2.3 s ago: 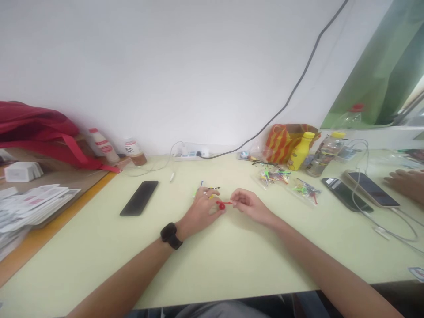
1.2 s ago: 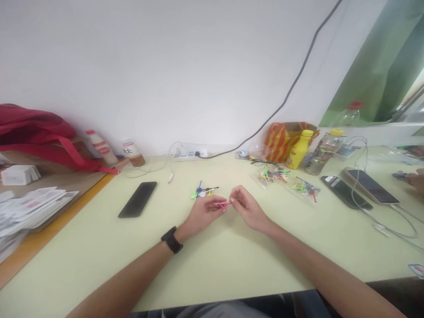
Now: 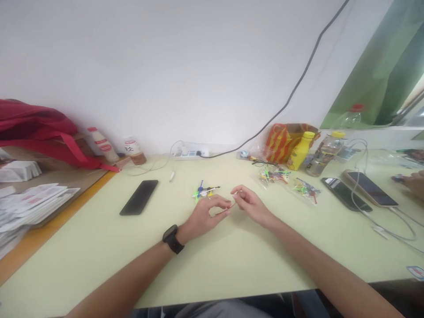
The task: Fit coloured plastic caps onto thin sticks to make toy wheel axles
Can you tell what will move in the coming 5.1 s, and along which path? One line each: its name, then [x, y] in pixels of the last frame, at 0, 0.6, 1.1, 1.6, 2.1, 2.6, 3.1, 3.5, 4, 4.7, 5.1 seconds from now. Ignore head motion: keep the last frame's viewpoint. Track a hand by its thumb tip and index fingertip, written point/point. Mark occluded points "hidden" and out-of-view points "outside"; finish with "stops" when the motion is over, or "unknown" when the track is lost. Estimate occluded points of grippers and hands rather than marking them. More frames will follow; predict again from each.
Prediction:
red stick with red cap: [231, 204] [229, 204] [228, 201] [228, 201] [227, 200] [226, 201] [227, 201] [226, 199] [218, 189] [193, 171] [208, 178]
left hand: [230, 214]/[232, 210] [229, 208]/[228, 202] [227, 205]/[224, 200] [226, 206]/[224, 201] [226, 204]/[224, 199] [225, 204]/[223, 200] [225, 205]/[224, 201] [225, 203]/[223, 199] [218, 192]/[217, 189] [193, 178]/[193, 171] [200, 179]/[209, 178]
right hand: [234, 195]/[232, 197] [236, 193]/[232, 193] [236, 197]/[229, 195] [232, 203]/[233, 200] [234, 200]/[232, 187] [233, 200]/[237, 202] [233, 200]/[232, 188] [241, 189]/[233, 195] [241, 186]/[242, 206] [243, 184]/[244, 202] [235, 192]/[231, 196]

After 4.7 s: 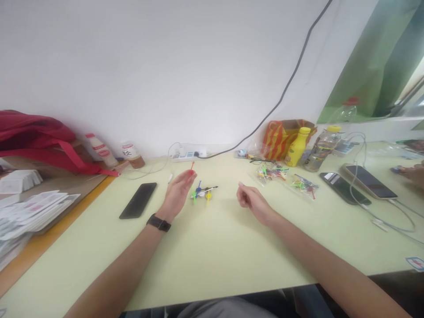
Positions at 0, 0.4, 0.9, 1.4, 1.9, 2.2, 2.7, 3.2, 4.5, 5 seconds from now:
red stick with red cap: [191, 172] [205, 178] [235, 195] [229, 201] stops
blue stick with blue cap: [198, 190] [198, 190] [198, 190] [215, 208] [221, 197] stops
black stick with black cap: [207, 189] [207, 189] [207, 189] [223, 196] stops
green stick with green cap: [193, 196] [194, 195] [195, 194] [202, 200] [211, 207] stops
white stick with white cap: [202, 194] [202, 194] [202, 194] [217, 210] [216, 213] stops
yellow stick with yellow cap: [208, 196] [208, 196] [208, 196] [225, 207] stops
small clear plastic bag: [252, 148] [252, 148] [252, 148] [252, 148] [252, 148] [252, 148] [252, 148] [258, 148] [206, 175] [216, 172]
left hand: [190, 179]/[191, 172] [197, 180]/[206, 178] [205, 189]/[204, 181] [226, 223]/[228, 193] [205, 191]/[204, 183] [204, 195]/[202, 186] [205, 195]/[204, 187] [204, 195]/[203, 187] [211, 156]/[207, 160] [212, 157]/[210, 164]
right hand: [239, 183]/[242, 201] [232, 191]/[228, 195] [232, 194]/[232, 196] [226, 204]/[223, 198] [232, 205]/[227, 198] [234, 202]/[229, 197] [260, 157]/[261, 154] [269, 146]/[271, 145] [229, 148]/[231, 153] [224, 161]/[224, 161]

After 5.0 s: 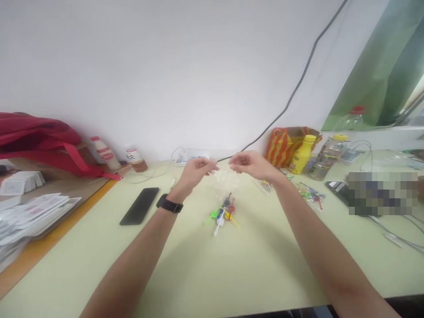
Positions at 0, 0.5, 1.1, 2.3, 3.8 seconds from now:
left hand: [218, 163]/[215, 170] [227, 179]/[222, 182] [226, 174]/[228, 169] [215, 167]/[215, 172] [209, 165]/[210, 167]
right hand: [230, 168]/[230, 168] [232, 177]/[229, 173] [237, 180]/[240, 183] [247, 175]/[244, 170] [231, 169]/[232, 162]

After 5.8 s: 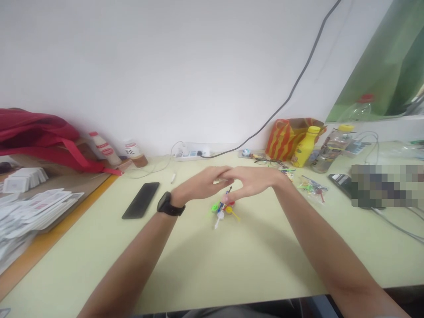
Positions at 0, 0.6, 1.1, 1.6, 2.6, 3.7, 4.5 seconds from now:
small clear plastic bag: [224, 185] [224, 190] [220, 190] [220, 189] [214, 186] [205, 179] [203, 180]
left hand: [233, 181]/[235, 182] [232, 187]/[243, 175] [225, 201]/[241, 182] [225, 194]/[236, 186] [215, 197]/[228, 186] [205, 181]/[212, 177] [205, 183]/[213, 173]
right hand: [223, 203]/[215, 188] [221, 215]/[217, 198] [228, 206]/[211, 206] [231, 206]/[214, 201] [234, 184]/[215, 184] [228, 193]/[225, 193] [235, 194]/[233, 195]

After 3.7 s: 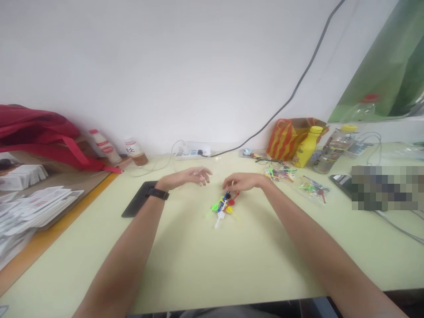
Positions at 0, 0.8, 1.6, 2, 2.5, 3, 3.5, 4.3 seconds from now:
blue stick with blue cap: [225, 198] [226, 198] [231, 147] [226, 159] [220, 174] [214, 180] [201, 173] [194, 179]
black stick with black cap: [228, 196] [235, 195] [235, 157] [232, 164] [223, 171] [223, 168] [204, 172] [197, 178]
green stick with green cap: [215, 208] [215, 208] [215, 208] [215, 208] [215, 208] [215, 208] [215, 208] [224, 184]
white stick with white cap: [221, 215] [221, 215] [221, 215] [221, 215] [221, 215] [221, 215] [221, 215] [226, 190]
left hand: [205, 180]/[213, 177] [206, 183]/[213, 173] [209, 189]/[219, 176] [207, 184]/[217, 172] [216, 190]/[225, 178] [214, 186]/[224, 175] [202, 167]/[215, 159] [204, 171]/[214, 164]
right hand: [228, 193]/[225, 193] [236, 194]/[234, 195] [243, 150]/[243, 148] [238, 157]/[238, 156] [226, 167]/[225, 166] [225, 159]/[225, 157] [231, 175]/[229, 176] [227, 182]/[226, 181]

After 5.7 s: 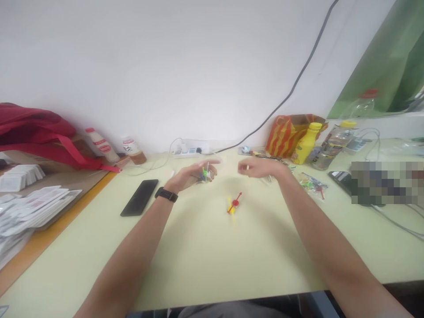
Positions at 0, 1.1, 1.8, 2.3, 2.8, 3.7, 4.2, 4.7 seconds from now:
red stick with red cap: [235, 202] [245, 148] [225, 170] [222, 177] [226, 174] [230, 170] [225, 176] hidden
blue stick with blue cap: [201, 178] [204, 182] [210, 184] [225, 197] [226, 191] [227, 184] hidden hidden
black stick with black cap: [199, 179] [202, 183] [208, 186] [230, 201] [231, 194] [233, 187] stops
green stick with green cap: [205, 174] [208, 177] [213, 181] [224, 192] [226, 187] [228, 181] [224, 183] [227, 185]
white stick with white cap: [208, 173] [212, 176] [215, 178] [228, 187] [227, 183] [225, 177] hidden hidden
yellow stick with yellow cap: [231, 209] [237, 145] [219, 178] [224, 184] [227, 181] [231, 177] [226, 181] [228, 183]
small clear plastic bag: [205, 174] [210, 176] [215, 179] [227, 188] [228, 184] [230, 179] [226, 181] [228, 183]
left hand: [204, 165]/[219, 165] [212, 171]/[224, 169] [221, 176]/[230, 173] [224, 193]/[229, 189] unknown
right hand: [237, 177]/[242, 176] [246, 143]/[249, 144] [225, 161]/[226, 170] [238, 168]/[235, 167] [246, 156]/[240, 152] [236, 160]/[232, 163] [227, 169]/[223, 170] [224, 171]/[223, 174]

